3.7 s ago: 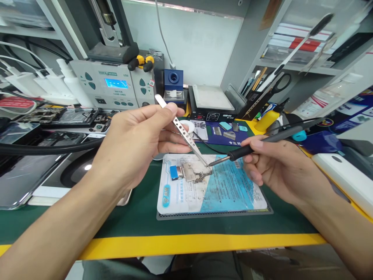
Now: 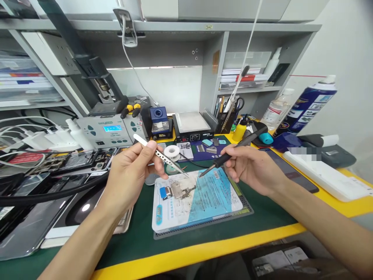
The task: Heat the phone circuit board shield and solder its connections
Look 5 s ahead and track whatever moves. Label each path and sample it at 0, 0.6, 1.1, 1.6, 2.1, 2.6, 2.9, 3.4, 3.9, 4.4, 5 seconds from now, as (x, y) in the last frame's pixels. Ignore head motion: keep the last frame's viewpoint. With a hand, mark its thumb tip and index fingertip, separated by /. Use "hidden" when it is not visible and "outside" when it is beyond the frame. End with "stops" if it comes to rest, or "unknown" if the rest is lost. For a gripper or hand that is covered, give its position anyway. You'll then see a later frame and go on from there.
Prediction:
perforated metal tweezers: (161, 156) (164, 162) (163, 161) (162, 161) (163, 161) (162, 162) (162, 162) (162, 162) (161, 162) (160, 163) (160, 165)
black soldering iron: (234, 152) (230, 157) (223, 161) (219, 162) (219, 163) (220, 164) (221, 163) (220, 163) (220, 162) (229, 155) (228, 158)
left hand: (159, 144)/(163, 154) (165, 147)/(166, 161) (164, 148)/(162, 165) (165, 149)/(162, 168) (164, 148)/(162, 168) (166, 147)/(161, 168) (163, 147)/(160, 166) (164, 147)/(158, 168) (163, 146)/(158, 164) (157, 148)/(163, 156) (155, 150)/(161, 160)
right hand: (225, 149)/(224, 154) (220, 160)/(218, 162) (214, 162)/(211, 165) (213, 162)/(209, 165) (213, 164)/(209, 166) (212, 164)/(209, 165) (212, 164)/(211, 166) (210, 163)/(210, 164) (211, 162)/(211, 164) (220, 156)/(219, 159) (219, 160)/(219, 162)

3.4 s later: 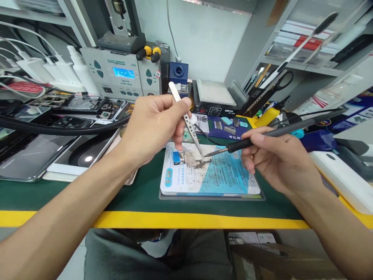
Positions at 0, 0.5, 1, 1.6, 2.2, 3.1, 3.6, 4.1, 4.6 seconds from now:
perforated metal tweezers: (186, 120) (186, 119) (184, 122) (184, 124) (185, 127) (184, 125) (182, 124) (169, 102) (185, 114)
black soldering iron: (261, 138) (264, 136) (284, 129) (281, 133) (267, 137) (266, 139) (267, 138) (294, 123) (297, 123)
left hand: (192, 102)/(183, 125) (192, 99)/(183, 120) (184, 101)/(190, 112) (180, 102)/(189, 114) (179, 100)/(191, 115) (180, 101)/(189, 116) (175, 96)/(183, 109) (163, 83)/(166, 96) (188, 114)/(183, 113)
right hand: (246, 136)/(244, 138) (251, 134)/(246, 138) (268, 128)/(263, 132) (266, 133)/(262, 136) (256, 137)/(245, 143) (251, 140)/(243, 145) (255, 138)/(247, 144) (280, 117)/(269, 126) (272, 119)/(271, 128)

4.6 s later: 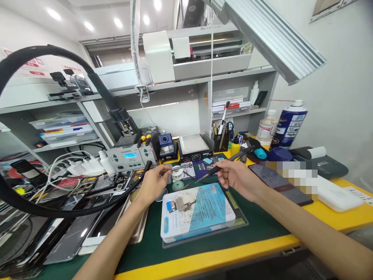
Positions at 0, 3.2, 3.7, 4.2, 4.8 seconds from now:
black soldering iron: (228, 162) (214, 185) stops
right hand: (215, 163)/(219, 168) (207, 189)/(207, 187) stops

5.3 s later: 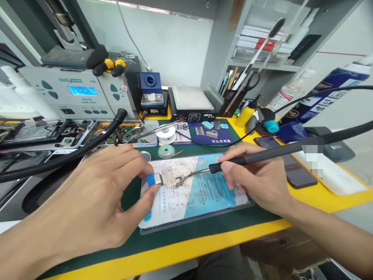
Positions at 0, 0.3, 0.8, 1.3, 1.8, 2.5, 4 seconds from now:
black soldering iron: (245, 160) (244, 161) (243, 160) (241, 151) (241, 158) (242, 160) (242, 160)
right hand: (221, 164)/(223, 164) (220, 165)/(222, 165) (220, 163)/(223, 163) (218, 150)/(223, 157) (219, 158)/(222, 162) (216, 163)/(222, 164) (219, 165)/(222, 166)

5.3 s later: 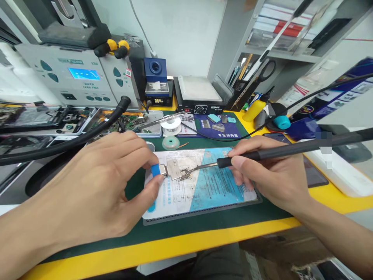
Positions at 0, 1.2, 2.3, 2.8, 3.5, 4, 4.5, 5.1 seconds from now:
black soldering iron: (256, 156) (257, 159) (258, 160) (258, 161) (258, 161) (258, 161) (259, 157) (252, 142)
left hand: (154, 180)/(157, 170) (155, 179)/(156, 170) (155, 177)/(156, 170) (156, 176)/(157, 169) (158, 176)/(157, 168) (156, 174)/(157, 166) (153, 175)/(155, 167) (155, 172)/(160, 161)
right hand: (227, 160)/(233, 160) (229, 161)/(232, 161) (233, 161)/(234, 164) (231, 162)/(232, 164) (233, 163)/(232, 163) (231, 163)/(234, 164) (232, 158)/(234, 157) (229, 146)/(232, 150)

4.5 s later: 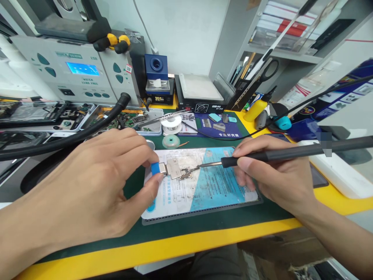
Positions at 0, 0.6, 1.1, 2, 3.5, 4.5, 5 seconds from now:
black soldering iron: (262, 157) (255, 142) (252, 143) (250, 147) (250, 146) stops
left hand: (153, 174)/(154, 166) (154, 171)/(160, 160) (155, 165)/(163, 155) (158, 164)/(168, 153) stops
right hand: (234, 157)/(236, 157) (231, 145)/(234, 150) (235, 151)/(232, 148) (235, 154)/(230, 152) (232, 154)/(227, 152) (230, 151)/(227, 154) (231, 151)/(228, 154)

